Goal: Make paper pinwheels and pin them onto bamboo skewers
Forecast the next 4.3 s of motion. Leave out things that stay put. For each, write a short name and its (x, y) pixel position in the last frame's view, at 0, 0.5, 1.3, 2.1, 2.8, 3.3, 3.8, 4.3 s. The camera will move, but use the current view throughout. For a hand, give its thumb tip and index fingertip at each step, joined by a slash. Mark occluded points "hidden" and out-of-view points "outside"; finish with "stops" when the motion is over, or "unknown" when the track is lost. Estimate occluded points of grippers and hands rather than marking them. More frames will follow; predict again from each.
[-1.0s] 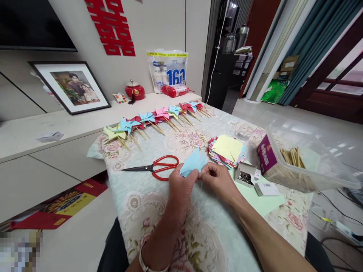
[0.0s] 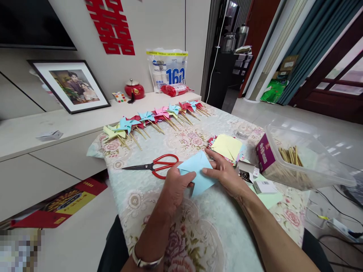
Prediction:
light blue pinwheel paper: (198, 172) (200, 174) (199, 169) (197, 168) (185, 164) (191, 166) stops
left hand: (198, 174)/(195, 167) (200, 176)/(195, 170) (201, 172)/(200, 166) (198, 170)/(197, 163) (186, 165)/(185, 162) (193, 171)/(192, 170) (197, 173)/(194, 173) (199, 173)/(195, 174)
right hand: (202, 169)/(205, 150) (199, 177)/(202, 152) (202, 168)/(202, 151) (203, 165)/(205, 150) (200, 175)/(193, 175) (199, 176)/(200, 181) (200, 175)/(203, 180) (201, 175)/(203, 180)

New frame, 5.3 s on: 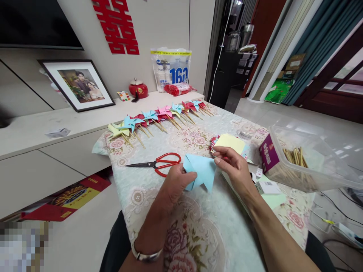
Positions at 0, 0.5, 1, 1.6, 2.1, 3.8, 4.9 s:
light blue pinwheel paper: (200, 171) (204, 182) (205, 178) (204, 167) (201, 168) (192, 164) (193, 165)
left hand: (200, 175)/(199, 175) (200, 186)/(203, 185) (203, 179)/(200, 175) (206, 167)/(203, 161) (202, 169)/(201, 163) (191, 163)/(187, 165) (195, 168)/(193, 169)
right hand: (213, 160)/(213, 151) (207, 185)/(198, 157) (208, 180)/(200, 153) (204, 166)/(210, 145) (202, 168)/(206, 147) (231, 175)/(227, 175) (196, 172)/(197, 174)

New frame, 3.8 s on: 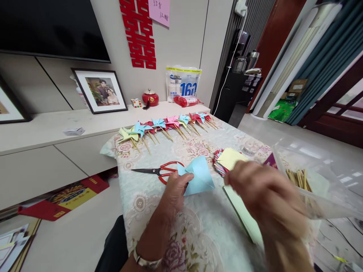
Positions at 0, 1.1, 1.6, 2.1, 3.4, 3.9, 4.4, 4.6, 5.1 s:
left hand: (196, 174)/(192, 176) (199, 180)/(197, 181) (198, 179)/(195, 180) (199, 180)/(198, 181) (200, 181)/(196, 184) (202, 181)/(198, 184) stops
right hand: (236, 190)/(233, 189) (200, 183)/(201, 186) (202, 185)/(200, 190) (201, 192)/(199, 194) (203, 186)/(206, 190) (205, 186)/(208, 188) stops

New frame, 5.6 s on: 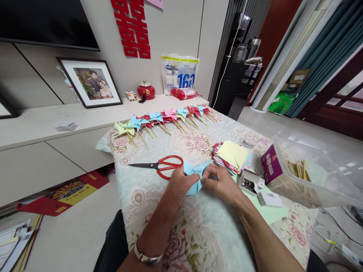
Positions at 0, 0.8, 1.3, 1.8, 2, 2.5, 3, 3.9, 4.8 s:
light blue pinwheel paper: (198, 174) (203, 186) (204, 188) (206, 174) (205, 169) (201, 168) (197, 170) (200, 174) (193, 173)
left hand: (201, 177)/(197, 179) (203, 190)/(201, 190) (200, 192)/(199, 191) (200, 168)/(203, 172) (206, 173)/(207, 169) (206, 172)/(205, 169) (202, 172)/(201, 170) (202, 175)/(199, 177) (194, 171)/(192, 170)
right hand: (204, 181)/(206, 183) (207, 189)/(200, 159) (211, 190)/(196, 163) (211, 177)/(207, 153) (209, 171)/(210, 150) (204, 170)/(206, 153) (202, 171)/(202, 158) (202, 174)/(206, 151) (205, 176)/(199, 175)

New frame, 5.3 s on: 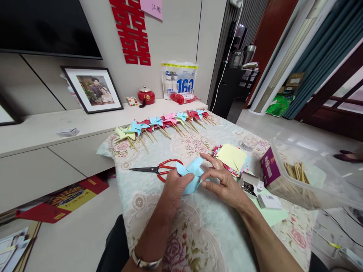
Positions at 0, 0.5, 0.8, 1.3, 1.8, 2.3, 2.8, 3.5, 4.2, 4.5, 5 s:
light blue pinwheel paper: (192, 174) (193, 175) (194, 176) (193, 176) (193, 176) (194, 176) (195, 176) (195, 177) (196, 178) stops
left hand: (196, 175)/(193, 177) (198, 177)/(194, 179) (199, 178)/(195, 181) (197, 177)/(194, 180) (197, 177)/(192, 180) (197, 177)/(193, 180) (197, 178)/(193, 181) (198, 178)/(193, 181) (201, 180)/(196, 183) stops
right hand: (201, 182)/(200, 184) (200, 178)/(201, 182) (202, 180)/(201, 182) (201, 181)/(200, 182) (200, 184)/(201, 188) (200, 187)/(199, 191) (200, 192)/(199, 193) (203, 184)/(204, 187) (206, 181)/(206, 185) stops

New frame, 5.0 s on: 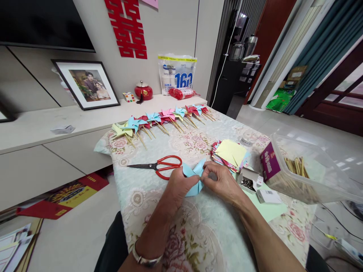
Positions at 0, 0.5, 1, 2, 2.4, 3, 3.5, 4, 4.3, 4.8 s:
light blue pinwheel paper: (196, 175) (194, 173) (195, 174) (194, 173) (196, 173) (195, 171) (196, 169) (208, 173) stops
small metal thumbtack: hidden hidden hidden hidden hidden hidden hidden hidden (240, 175) (229, 181)
left hand: (200, 178)/(193, 180) (198, 175)/(194, 178) (200, 176)/(193, 179) (199, 175)/(194, 179) (198, 174)/(193, 177) (200, 170)/(194, 176) (201, 168)/(194, 172) (212, 172)/(205, 176) stops
right hand: (205, 178)/(205, 182) (201, 177)/(203, 180) (203, 177)/(204, 181) (203, 176)/(203, 179) (215, 164)/(213, 163) (251, 178)/(248, 185) (249, 180)/(244, 183) (253, 176)/(256, 180) (243, 180)/(248, 183) (229, 181)/(231, 182)

